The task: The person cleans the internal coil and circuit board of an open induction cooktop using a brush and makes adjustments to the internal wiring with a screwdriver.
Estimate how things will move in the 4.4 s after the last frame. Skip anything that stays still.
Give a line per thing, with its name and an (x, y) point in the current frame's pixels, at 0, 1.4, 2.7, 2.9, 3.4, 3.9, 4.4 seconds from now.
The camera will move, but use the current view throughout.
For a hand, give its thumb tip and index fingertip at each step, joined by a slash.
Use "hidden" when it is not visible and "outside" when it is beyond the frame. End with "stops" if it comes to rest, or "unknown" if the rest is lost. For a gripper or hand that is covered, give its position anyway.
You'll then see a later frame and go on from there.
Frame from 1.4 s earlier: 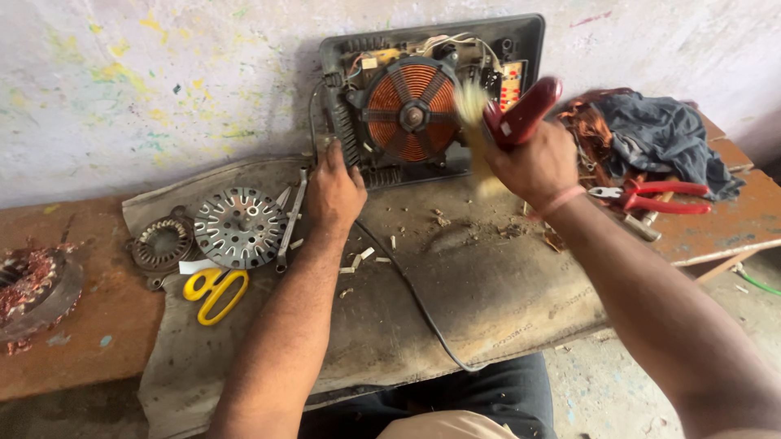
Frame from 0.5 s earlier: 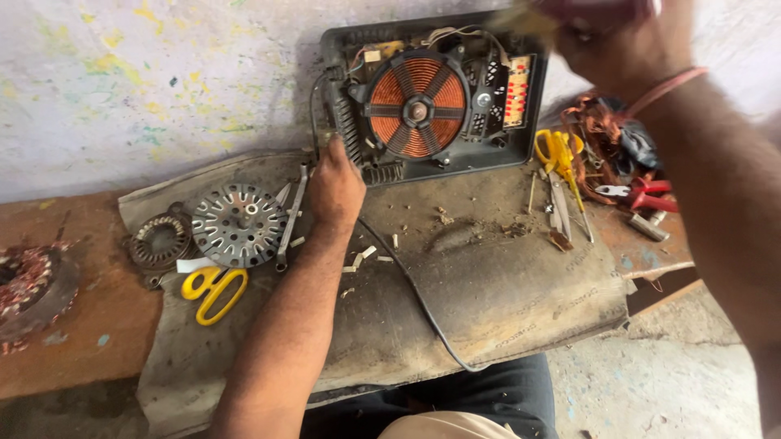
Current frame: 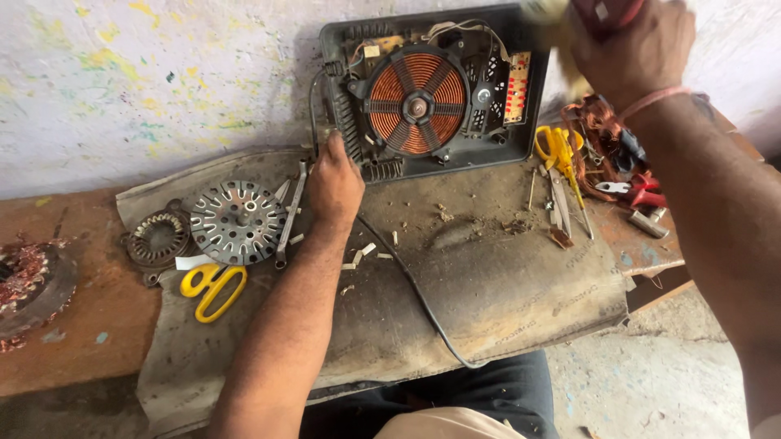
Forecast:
red-handled paint brush: (586, 17) (614, 57) (413, 111) (417, 192) (420, 66) (388, 77) (352, 89)
right hand: (579, 17)/(603, 18) (586, 74)/(613, 62) (416, 115)/(417, 95) (428, 184)/(426, 164) (424, 57)/(422, 49) unknown

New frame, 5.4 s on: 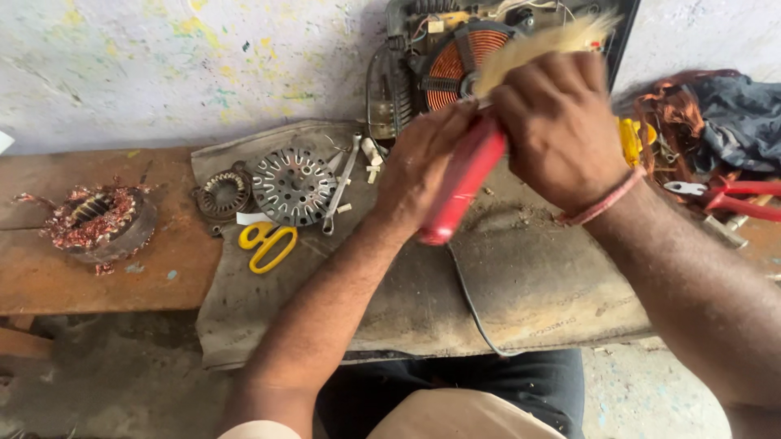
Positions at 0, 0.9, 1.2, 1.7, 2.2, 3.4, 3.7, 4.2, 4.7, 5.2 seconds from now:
red-handled paint brush: (498, 122) (400, 117) (391, 88) (410, 112) (383, 90) (403, 87) (402, 91) (378, 68) (408, 93) (393, 72)
left hand: (472, 148)/(454, 106) (411, 139)/(403, 139) (406, 115)/(394, 123) (418, 130)/(405, 131) (406, 112)/(396, 112) (412, 117)/(399, 121) (409, 119)/(398, 116) (405, 100)/(393, 99) (414, 121)/(402, 119) (407, 101)/(396, 99)
right hand: (487, 111)/(497, 96) (610, 118)/(641, 92) (608, 119)/(638, 95) (611, 121)/(638, 98) stops

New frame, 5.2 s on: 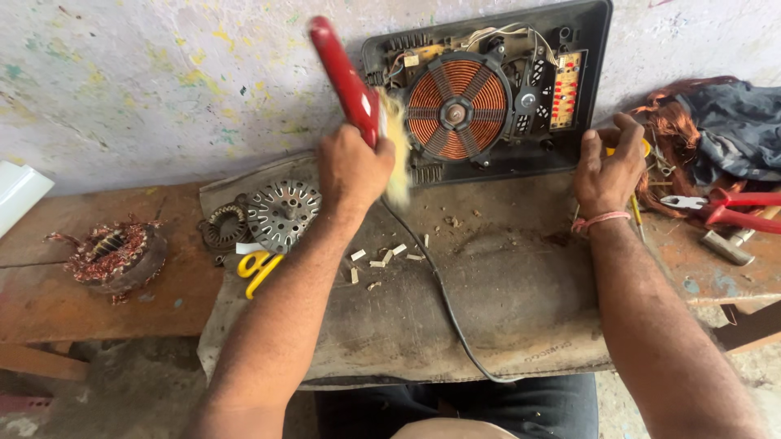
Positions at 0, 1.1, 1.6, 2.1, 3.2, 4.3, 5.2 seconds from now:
red-handled paint brush: (366, 112) (410, 86) (401, 96) (387, 125) (490, 190) (505, 190) (452, 190)
left hand: (381, 137)/(371, 135) (399, 113)/(388, 97) (394, 136)/(381, 122) (398, 155)/(381, 145) (475, 181)/(467, 175) (497, 160)/(507, 159) (427, 176)/(429, 165)
right hand: (593, 137)/(617, 119) (595, 134)/(620, 118) (597, 133)/(622, 118) (599, 134)/(625, 119) (606, 131)/(629, 119) stops

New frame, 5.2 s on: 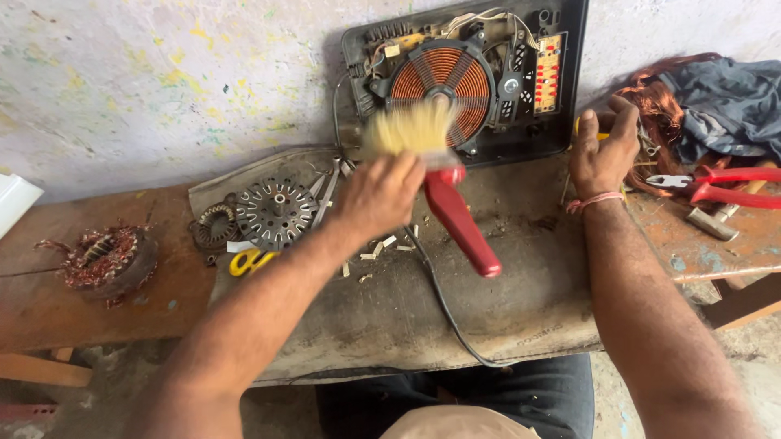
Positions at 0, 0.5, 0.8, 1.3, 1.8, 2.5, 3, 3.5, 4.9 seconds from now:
red-handled paint brush: (438, 180) (444, 182) (418, 161) (449, 48) (439, 29) (352, 32) (403, 233) (393, 66) (600, 40)
left hand: (413, 167)/(415, 156) (430, 179)/(425, 156) (418, 165)/(411, 149) (434, 45)/(432, 30) (406, 38)/(405, 16) (333, 84)/(315, 57) (447, 191)/(450, 170) (373, 138)/(357, 128) (376, 141)/(363, 131)
right hand: (591, 114)/(613, 100) (591, 114)/(613, 102) (590, 116)/(611, 98) (587, 113)/(609, 98) (587, 113)/(608, 97) (594, 105)/(616, 90) (461, 195)/(466, 155) (551, 21)/(566, 20) (709, 29)/(712, 25)

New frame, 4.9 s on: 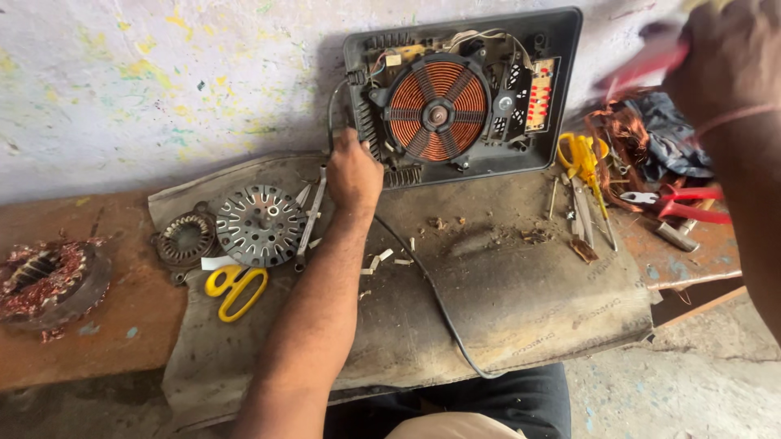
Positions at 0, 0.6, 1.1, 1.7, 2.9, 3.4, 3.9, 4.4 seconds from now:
red-handled paint brush: (665, 55) (659, 151) (657, 161) stops
open black induction cooktop with copper coil: (459, 102) (458, 103) (463, 105) (491, 104) (510, 107) (530, 92) (501, 150) (476, 161)
left hand: (368, 144)/(355, 132) (371, 148)/(348, 125) (371, 142)/(355, 123) (376, 159)/(361, 165) (376, 158)/(374, 153) (359, 150)/(360, 168) (342, 192)/(355, 202) (364, 237)/(363, 179)
right hand: (685, 59)/(686, 57) (660, 151)/(657, 139) (547, 140)/(544, 124) (629, 100)/(613, 101) (650, 112)/(625, 100) (684, 61)/(681, 41) (666, 79)/(660, 56) (634, 109)/(630, 85)

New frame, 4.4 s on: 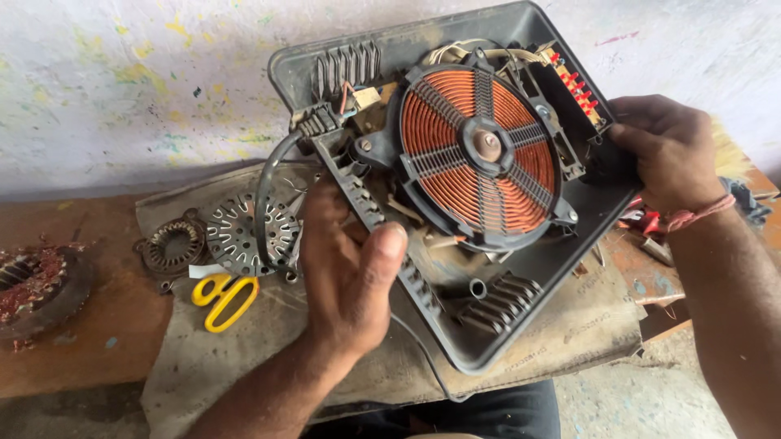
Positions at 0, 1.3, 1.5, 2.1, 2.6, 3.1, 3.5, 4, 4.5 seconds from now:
red-handled paint brush: (730, 165) (730, 165) (730, 165) (669, 166) (677, 149) (587, 114) (518, 135) (546, 170) (534, 224)
open black induction cooktop with copper coil: (473, 171) (476, 191) (466, 181) (452, 191) (457, 196) (451, 195) (446, 197) (443, 196) (441, 192)
left hand: (394, 230)/(383, 178) (414, 241)/(377, 179) (393, 214)/(381, 169) (367, 205)/(387, 191) (374, 193)/(395, 196) (362, 185)/(374, 185) stops
right hand: (616, 129)/(612, 107) (595, 148)/(590, 127) (588, 150)/(587, 129) (659, 169)/(638, 144) (638, 188)/(635, 172) (621, 101)/(621, 107) (505, 91)/(521, 93) (530, 171)/(525, 153) (546, 230)/(529, 216)

